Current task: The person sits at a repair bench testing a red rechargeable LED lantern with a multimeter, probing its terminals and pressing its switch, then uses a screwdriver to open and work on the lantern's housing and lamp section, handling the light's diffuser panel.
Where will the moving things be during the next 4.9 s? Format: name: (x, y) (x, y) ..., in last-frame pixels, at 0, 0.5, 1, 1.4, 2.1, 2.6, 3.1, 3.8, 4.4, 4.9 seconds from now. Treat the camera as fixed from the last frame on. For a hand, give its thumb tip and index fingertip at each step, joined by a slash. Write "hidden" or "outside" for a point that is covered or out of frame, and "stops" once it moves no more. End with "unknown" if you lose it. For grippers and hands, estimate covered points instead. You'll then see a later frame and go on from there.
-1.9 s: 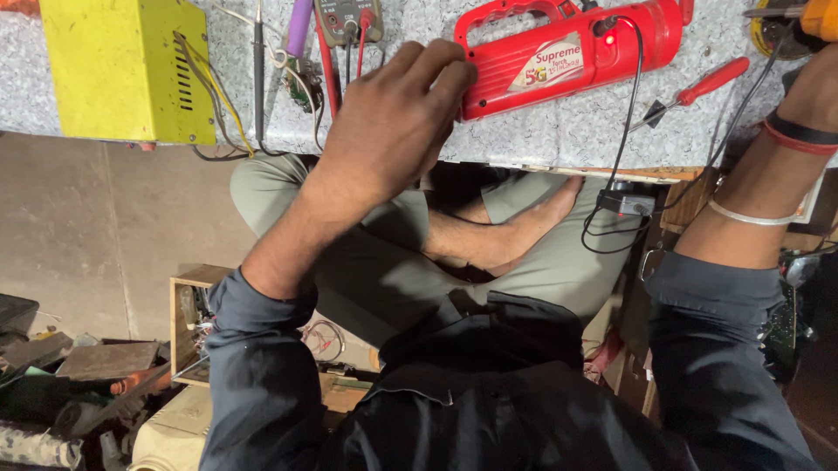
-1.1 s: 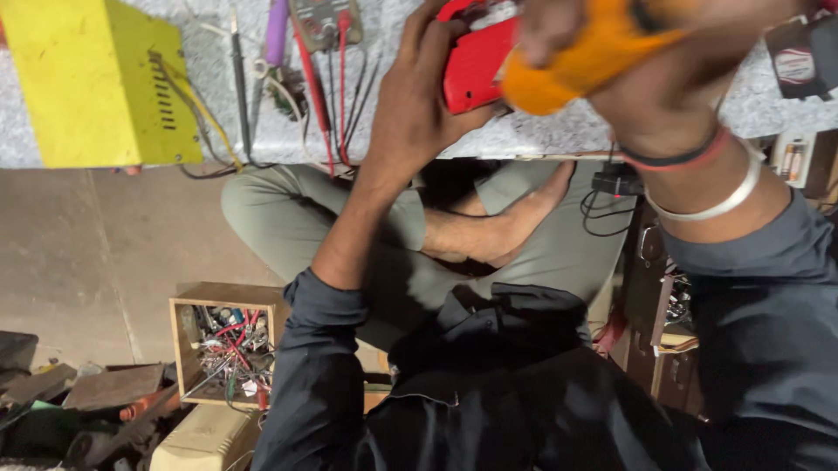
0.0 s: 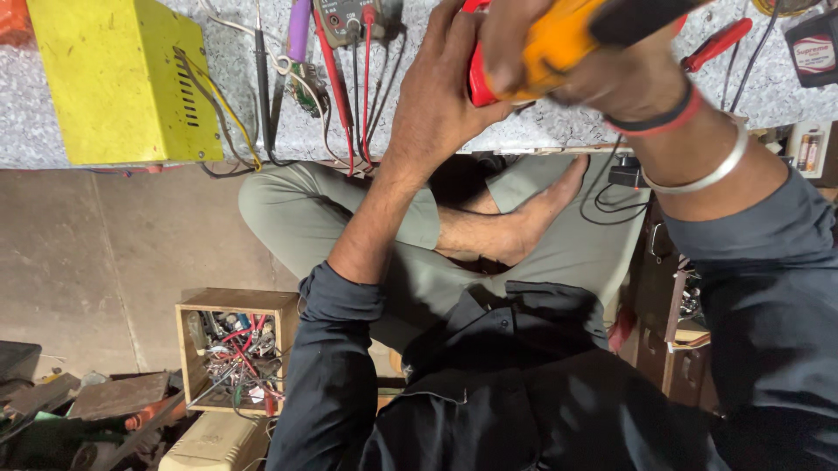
red rechargeable lantern: (482, 72) (583, 41) (611, 48) (605, 49) (601, 44) (597, 59) (595, 58) (591, 49) (602, 52) (596, 55)
orange electric screwdriver: (576, 37) hidden hidden hidden outside stops
red-handled screwdriver: (711, 48) (711, 48) (711, 48) (800, 8) (545, 67) hidden hidden hidden hidden hidden
left hand: (524, 106)/(483, 15) (527, 104)/(508, 26) (555, 110)/(543, 27) (546, 118)/(524, 39) (537, 121)/(504, 28) (530, 130)/(521, 56) (522, 130)/(514, 64) (521, 124)/(510, 49) stops

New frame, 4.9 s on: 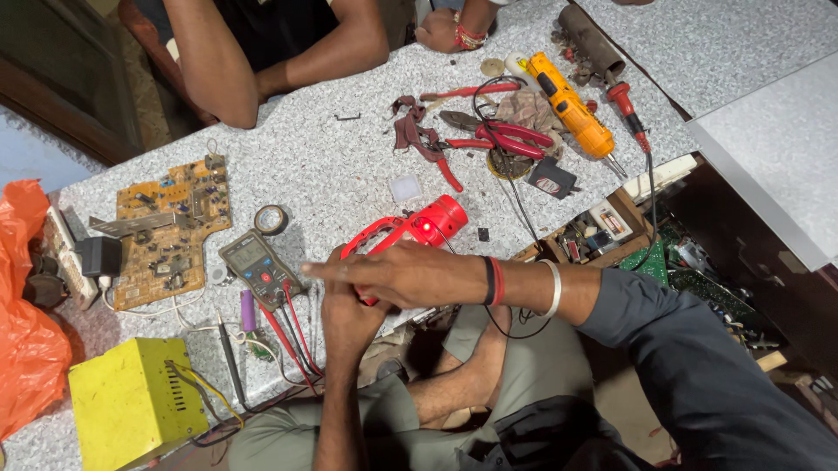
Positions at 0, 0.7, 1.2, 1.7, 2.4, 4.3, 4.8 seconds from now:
red rechargeable lantern: (409, 235) (408, 234) (410, 233) (404, 236) (400, 236) (385, 243) (382, 247)
left hand: (390, 290)/(358, 255) (393, 291)/(361, 257) (391, 285)/(357, 251) (384, 281)/(357, 251) (388, 285)/(357, 252) (380, 286)/(309, 239) (379, 298)/(307, 238)
right hand: (366, 305)/(312, 263) (363, 301)/(317, 262) (362, 302)/(320, 268) (369, 300)/(326, 269) (357, 294)/(326, 261) (281, 227)/(303, 213) unknown

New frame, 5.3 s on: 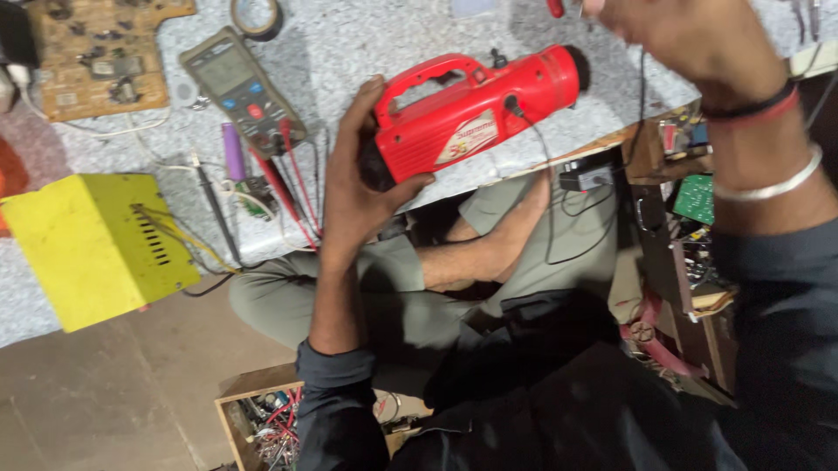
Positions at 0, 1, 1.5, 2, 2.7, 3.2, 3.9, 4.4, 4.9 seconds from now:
red rechargeable lantern: (471, 115) (488, 119) (475, 114) (477, 110) (473, 105) (467, 108) (464, 114) (466, 115) (461, 128)
red-handled screwdriver: hidden (613, 71) (589, 88) (685, 21) (580, 25) (560, 37) (555, 32) (569, 55) (582, 97)
left hand: (433, 182)/(375, 87) (446, 184)/(391, 87) (435, 168)/(376, 74) (441, 168)/(379, 75) (438, 165)/(374, 77) (431, 162)/(369, 81) (431, 166)/(369, 86) (431, 170)/(370, 92) (439, 184)/(344, 103)

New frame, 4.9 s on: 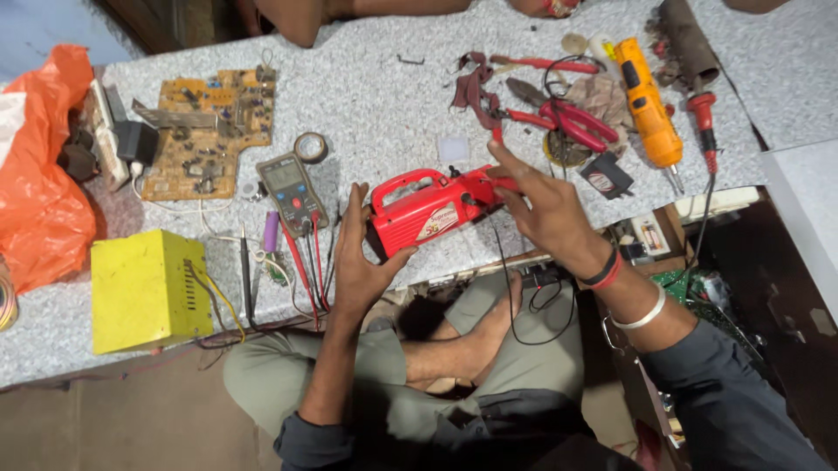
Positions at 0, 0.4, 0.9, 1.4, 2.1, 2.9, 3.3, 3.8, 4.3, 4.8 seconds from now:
red rechargeable lantern: (432, 209) (435, 211) (432, 198) (433, 194) (434, 185) (434, 176) (436, 179) (434, 188) (432, 197) (437, 183)
red-handled screwdriver: (504, 184) (518, 194) (499, 185) (496, 184) (486, 170) (486, 170) (496, 171) hidden hidden hidden
left hand: (415, 251)/(353, 184) (425, 254)/(386, 195) (423, 253)/(398, 199) (423, 254)/(404, 197) (427, 248)/(412, 167) (421, 241)/(418, 167) (423, 247)/(422, 174) (419, 243)/(406, 173) (410, 246)/(406, 182) (415, 233)/(407, 177)
right hand: (500, 194)/(494, 143) (512, 194)/(509, 182) (487, 190)/(500, 181) (486, 189)/(501, 179) (484, 178)/(489, 161) (476, 170)/(479, 168) (478, 170)/(486, 167) (488, 161)/(499, 171) (458, 135)/(461, 154) (468, 140)/(465, 148)

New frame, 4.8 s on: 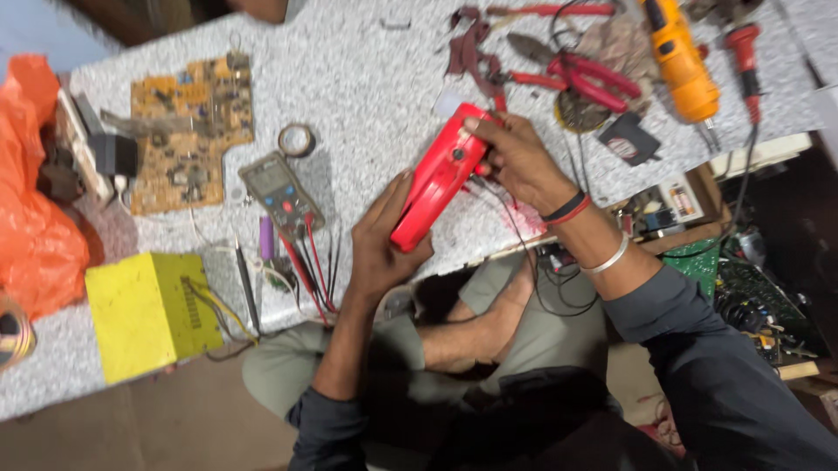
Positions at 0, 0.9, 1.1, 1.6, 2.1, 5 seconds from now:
red rechargeable lantern: (441, 174) (437, 175) (422, 180) (423, 187) (392, 230) (448, 162)
red-handled screwdriver: hidden (478, 145) (474, 152) (468, 167) (472, 208) hidden
left hand: (422, 232)/(406, 173) (444, 240)/(392, 151) (441, 210)/(399, 133) (445, 219)/(401, 148) (435, 248)/(384, 201) (408, 217)/(393, 206)
right hand: (472, 120)/(469, 129) (441, 208)/(431, 118) (433, 207)/(423, 133) (431, 217)/(422, 145) (440, 251)/(411, 177) unknown

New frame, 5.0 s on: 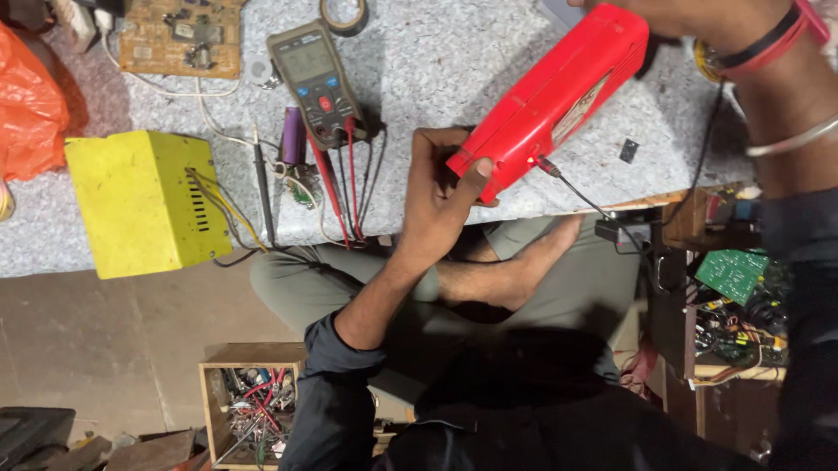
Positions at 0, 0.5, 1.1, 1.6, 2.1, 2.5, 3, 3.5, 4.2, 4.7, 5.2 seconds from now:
red rechargeable lantern: (553, 102) (531, 88) (526, 125) (539, 118) (548, 95) (549, 97) (535, 98) (524, 104) (552, 89) (548, 93) (553, 88)
red-handled screwdriver: hidden hidden (569, 60) (511, 124) (555, 131) (602, 138) (546, 150) hidden hidden hidden hidden
left hand: (481, 163)/(462, 142) (454, 137)/(451, 126) (467, 149)/(471, 125) (467, 151)/(471, 129) (462, 152)/(467, 122) (470, 147)/(470, 117) (464, 150)/(466, 120) (483, 168)/(461, 117) (475, 165)/(461, 120) stops

